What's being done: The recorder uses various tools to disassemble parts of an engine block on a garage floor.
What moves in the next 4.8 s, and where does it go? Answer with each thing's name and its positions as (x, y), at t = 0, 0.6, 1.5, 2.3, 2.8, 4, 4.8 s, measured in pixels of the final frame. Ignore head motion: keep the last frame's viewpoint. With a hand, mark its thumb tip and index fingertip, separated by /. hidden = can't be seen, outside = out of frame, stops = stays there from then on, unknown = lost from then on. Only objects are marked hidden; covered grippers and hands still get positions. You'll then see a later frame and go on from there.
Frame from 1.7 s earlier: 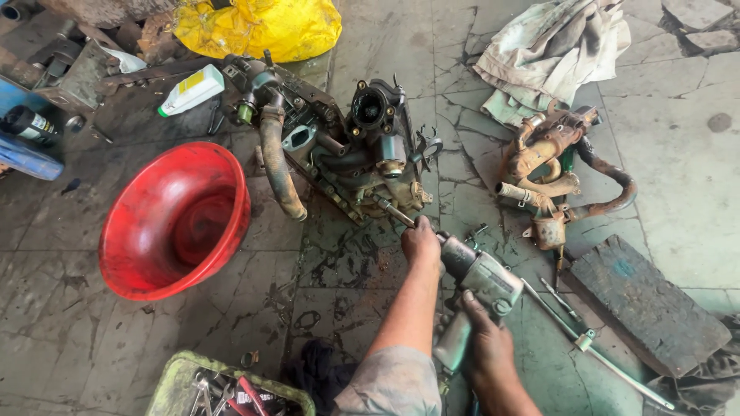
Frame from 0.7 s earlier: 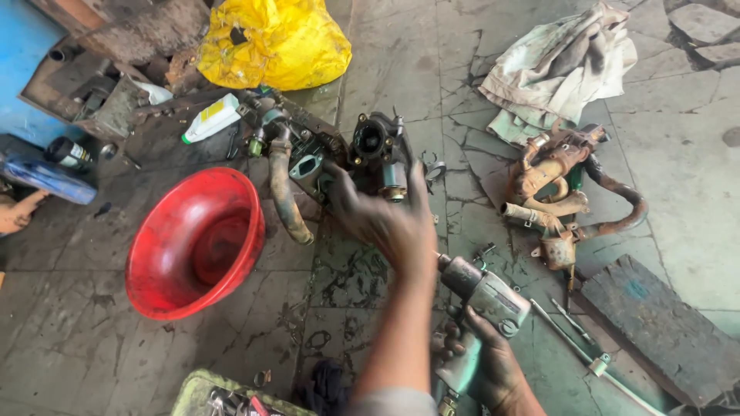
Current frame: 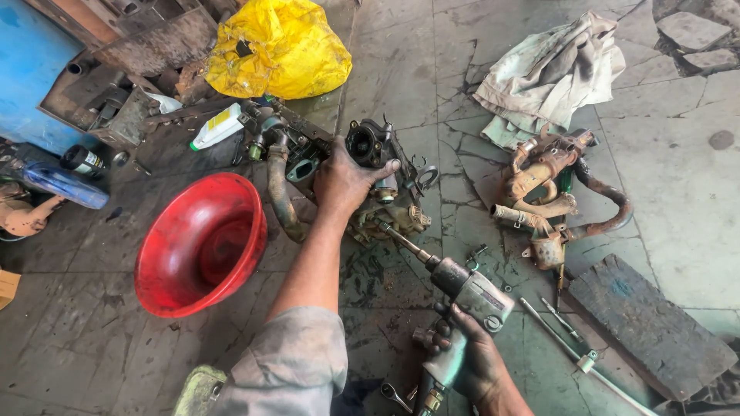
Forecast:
pneumatic impact wrench: (472, 300) (482, 342) (506, 376) (511, 380) (511, 385) (494, 407) (474, 386)
steel socket extension bar: (407, 244) (418, 271) (430, 284) (425, 287) (429, 287) (474, 320) (425, 303)
left hand: (400, 168)/(350, 143) (414, 193)/(347, 149) (451, 281)/(466, 295) (448, 284)/(454, 302) (452, 292)/(461, 305) (501, 344)/(494, 353) (459, 320)/(466, 347)
right hand: (454, 309)/(438, 310) (461, 352)/(449, 352) (477, 401)/(462, 410) (483, 399)/outside (481, 400)/(468, 405) (466, 306)/(469, 281) (496, 378)/(503, 391)

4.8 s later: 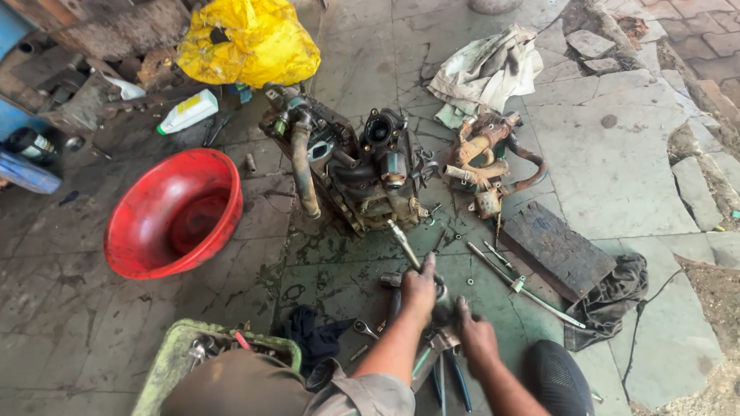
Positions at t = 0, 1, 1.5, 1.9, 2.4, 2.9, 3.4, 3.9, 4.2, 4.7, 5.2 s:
pneumatic impact wrench: (443, 312) (454, 306) (448, 298) (448, 297) (463, 306) (503, 303) (509, 297) stops
steel socket extension bar: (406, 246) (411, 255) (406, 252) (404, 251) (405, 247) (412, 248) (417, 247) (414, 248) (415, 247) (421, 249) (425, 247)
dark-handled hammer: (394, 297) (394, 297) (394, 297) (394, 297) (394, 297) (394, 297) hidden hidden hidden (425, 313) (432, 317)
left hand: (433, 256)/(437, 278) (430, 255)/(429, 269) (427, 253)/(430, 266) (424, 247)/(424, 264) (424, 237)/(427, 256) (419, 237)/(422, 252) (424, 239)/(426, 243) (418, 244)/(419, 244) (415, 241)/(418, 239) (418, 242)/(418, 241) (425, 237)/(426, 238)
right hand: (459, 302)/(463, 317) (443, 316)/(427, 319) (438, 308)/(426, 315) (438, 308)/(427, 319) (456, 311)/(443, 326) (491, 305)/(481, 342) (431, 285)/(443, 287) (430, 260)/(426, 260) (432, 259)/(428, 258) (423, 326)/(432, 320) (422, 296)/(424, 299)

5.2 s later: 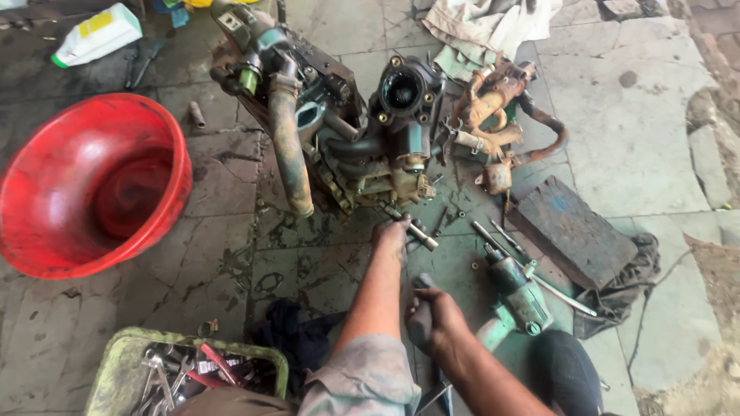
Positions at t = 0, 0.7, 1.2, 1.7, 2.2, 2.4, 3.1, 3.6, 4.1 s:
pneumatic impact wrench: (519, 298) (519, 298) (519, 298) (519, 298) (519, 298) (519, 298) (507, 289) (526, 296) (469, 287)
steel socket extension bar: (412, 229) (408, 229) (409, 227) (410, 229) (410, 227) (409, 228) (391, 217) (406, 223) (406, 223)
dark-handled hammer: (421, 310) (437, 288) (445, 290) (449, 291) (440, 291) (412, 308) (343, 301) stops
left hand: (410, 216)/(412, 216) (410, 216)/(409, 215) (408, 216)/(407, 215) (408, 215)/(408, 215) (406, 214)/(406, 214) (404, 215)/(405, 214) (407, 215)/(408, 216) (406, 250)/(406, 251) (416, 248)/(419, 246)
right hand: (412, 291)/(414, 295) (432, 268)/(431, 274) (433, 270)/(435, 275) (445, 272)/(445, 275) (431, 275)/(432, 281) (408, 292)/(403, 298) (492, 302)/(505, 319) (497, 294)/(487, 304) (444, 298)/(440, 298)

